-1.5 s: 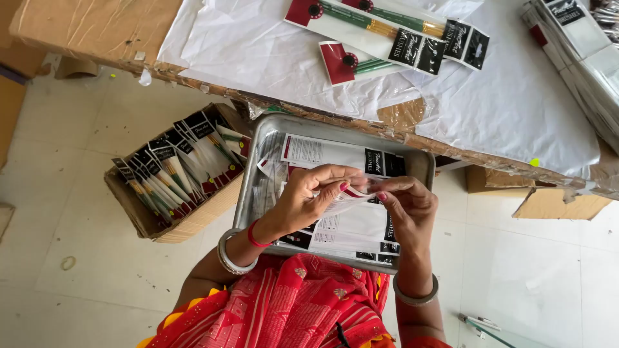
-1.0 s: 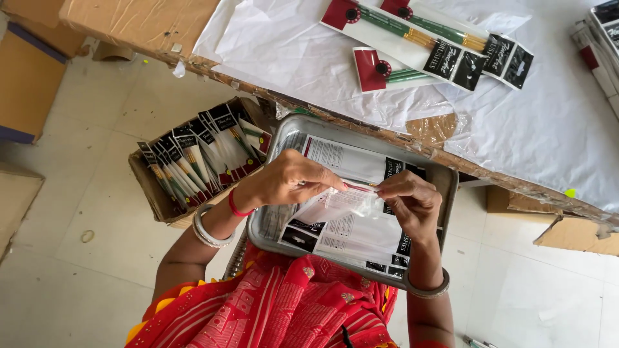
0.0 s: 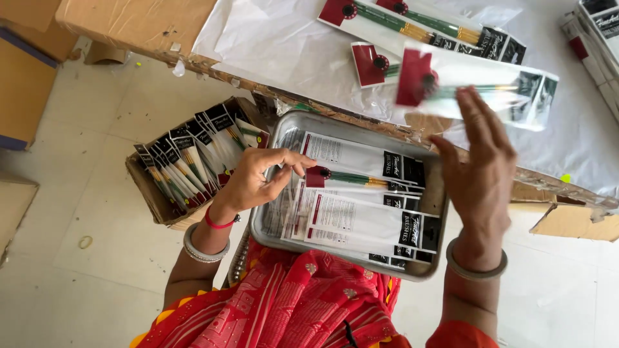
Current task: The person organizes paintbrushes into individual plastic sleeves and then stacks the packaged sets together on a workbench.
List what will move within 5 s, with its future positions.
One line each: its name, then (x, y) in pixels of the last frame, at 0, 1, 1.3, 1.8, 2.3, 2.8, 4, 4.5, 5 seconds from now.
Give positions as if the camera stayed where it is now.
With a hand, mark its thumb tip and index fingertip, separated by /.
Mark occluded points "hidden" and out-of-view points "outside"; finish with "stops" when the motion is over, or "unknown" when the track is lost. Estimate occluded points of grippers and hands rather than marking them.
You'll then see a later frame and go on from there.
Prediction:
clear sleeve of green paintbrushes: (360, 158) (354, 153) (350, 159) (389, 150) (517, 193) (376, 206) (361, 193) (351, 197) (327, 203)
clear sleeve of green paintbrushes: hidden hidden hidden hidden (332, 171) (315, 160) stops
left hand: (289, 168)/(304, 167) (289, 166)/(297, 169) (271, 154)/(279, 157) (271, 142)/(272, 124) (329, 165)/(324, 147) (367, 195)/(374, 166) (357, 182)/(372, 165) (355, 179)/(367, 157) (332, 174)/(346, 152)
right hand: (437, 128)/(458, 95) (358, 170)/(365, 144) (363, 164)/(366, 151) (402, 183)/(410, 174) (450, 207)/(477, 192) (353, 221)/(358, 211) (443, 158)/(436, 158) (353, 185)/(379, 171) (442, 168)/(438, 161)

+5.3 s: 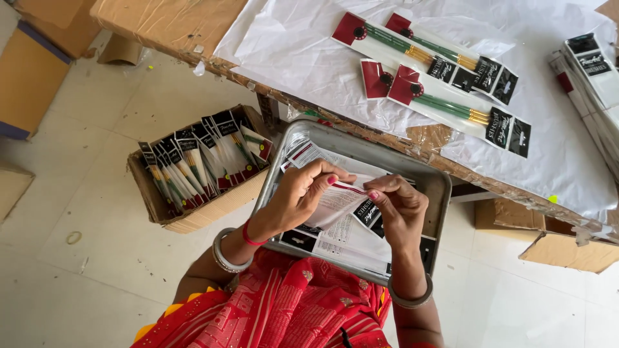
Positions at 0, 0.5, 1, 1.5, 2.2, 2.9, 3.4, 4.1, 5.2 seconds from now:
clear sleeve of green paintbrushes: (331, 205) (328, 205) (339, 214) (459, 75) stops
clear sleeve of green paintbrushes: (360, 201) (360, 201) (360, 201) (341, 185) (328, 214) (368, 199) (386, 214) (385, 217) (374, 219)
left hand: (338, 178)/(348, 170) (316, 185)/(325, 183) (294, 178)/(303, 180) (278, 166)/(286, 170) (253, 143)/(253, 135) (314, 161)/(323, 137) (404, 181)/(413, 176) (372, 192)/(399, 166) (356, 197)/(360, 190)
right hand: (371, 192)/(374, 191) (385, 194)/(371, 191) (348, 226)/(347, 216) (346, 189)/(353, 179) (339, 189)/(345, 175) (365, 207)/(372, 196) (413, 181)/(415, 166) (488, 212)/(485, 198) (369, 229)/(376, 205)

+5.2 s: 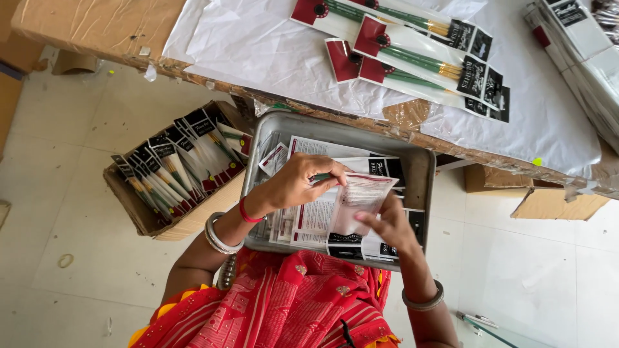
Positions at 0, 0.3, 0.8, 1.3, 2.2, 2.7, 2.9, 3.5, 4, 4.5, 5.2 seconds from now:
clear sleeve of green paintbrushes: (360, 205) (487, 161) (429, 59) stops
clear sleeve of green paintbrushes: (329, 177) (343, 173) (347, 165) (411, 149) (358, 201) (342, 194) (333, 193) (322, 195) (511, 145) (416, 72) (416, 72)
clear sleeve of green paintbrushes: hidden hidden hidden hidden hidden hidden hidden (360, 225) (360, 225) (355, 220) (361, 196)
left hand: (340, 184)/(343, 176) (306, 158)/(310, 152) (306, 164)/(300, 161) (321, 142)/(337, 162) (368, 164)/(384, 149) (341, 160)/(355, 147) (332, 163)/(337, 155) (320, 170)/(319, 162) (284, 151)/(293, 154) (281, 159)/(288, 163) (363, 165)/(371, 154)
right hand: (358, 213)/(363, 188) (471, 118)/(508, 94) (348, 190)/(339, 161) (385, 161)/(389, 155) (386, 145)/(389, 134) (385, 170)/(385, 155) (382, 162)/(383, 161) (370, 170)/(368, 167) (502, 127)/(516, 116) (330, 192)/(333, 185) (388, 188)/(403, 174)

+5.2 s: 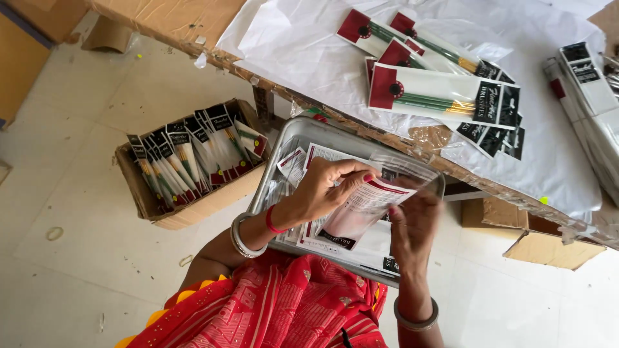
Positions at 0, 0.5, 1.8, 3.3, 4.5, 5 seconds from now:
clear sleeve of green paintbrushes: (366, 208) (367, 217) (337, 222) (431, 72) stops
clear sleeve of green paintbrushes: hidden hidden hidden (373, 216) (357, 207) (369, 202)
left hand: (369, 180)/(377, 171) (376, 191)/(391, 176) (330, 203)/(337, 197) (364, 202)/(375, 193) (364, 189)/(375, 177) (372, 196)/(384, 180)
right hand: (389, 206)/(404, 194) (385, 179)/(393, 162) (375, 211)/(378, 207) (352, 229)/(359, 224) (432, 199)/(438, 195) (399, 177)/(396, 175)

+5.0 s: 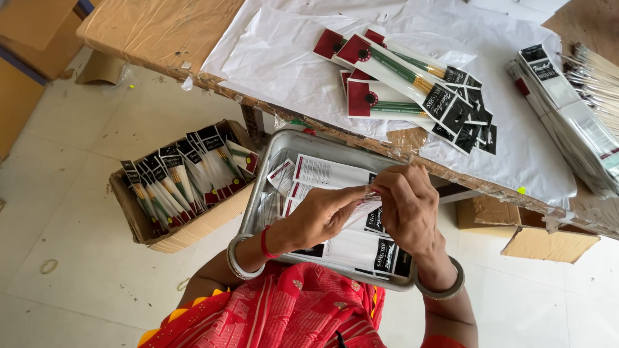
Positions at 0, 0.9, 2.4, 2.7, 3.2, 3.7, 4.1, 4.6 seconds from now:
clear sleeve of green paintbrushes: (356, 213) (327, 216) (428, 107) stops
clear sleeve of green paintbrushes: hidden hidden (341, 250) (329, 248) (337, 229) (344, 229) (344, 222) (355, 224)
left hand: (357, 205)/(367, 188) (331, 191)/(343, 180) (301, 233)/(301, 225) (307, 244)/(308, 241) (329, 213)/(335, 210) (336, 218)/(335, 204) (345, 200)/(355, 191) (360, 207)/(368, 191)
right hand: (379, 183)/(375, 181) (364, 202)/(366, 197) (373, 197)/(369, 193) (338, 255)/(339, 230) (357, 240)/(351, 228) (339, 240)/(348, 225) (346, 234)/(348, 229) (360, 200)/(364, 183)

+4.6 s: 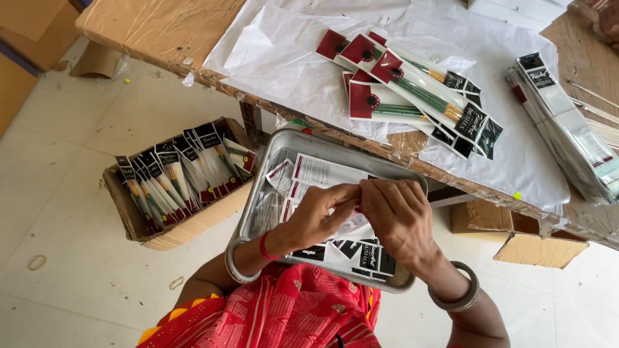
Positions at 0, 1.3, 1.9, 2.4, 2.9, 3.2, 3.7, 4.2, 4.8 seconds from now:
clear sleeve of green paintbrushes: (353, 220) (325, 215) (495, 182) (432, 101) stops
clear sleeve of green paintbrushes: (339, 206) (339, 206) (346, 226) (332, 238) (351, 225) (365, 222) (349, 223) (332, 229) (338, 228)
left hand: (358, 204)/(367, 188) (320, 200)/(324, 194) (306, 207)/(309, 200) (335, 236)/(332, 202) (359, 197)/(372, 187) (367, 206)/(382, 189) (349, 206)/(360, 182) (325, 213)/(339, 214) (319, 211)/(320, 213)
right hand: (360, 197)/(364, 180) (356, 204)/(359, 199) (467, 142)/(483, 128) (335, 245)/(335, 231) (390, 209)/(415, 196) (382, 200)/(385, 185) (409, 214)/(408, 195) (376, 217)/(375, 219) (336, 242)/(339, 242)

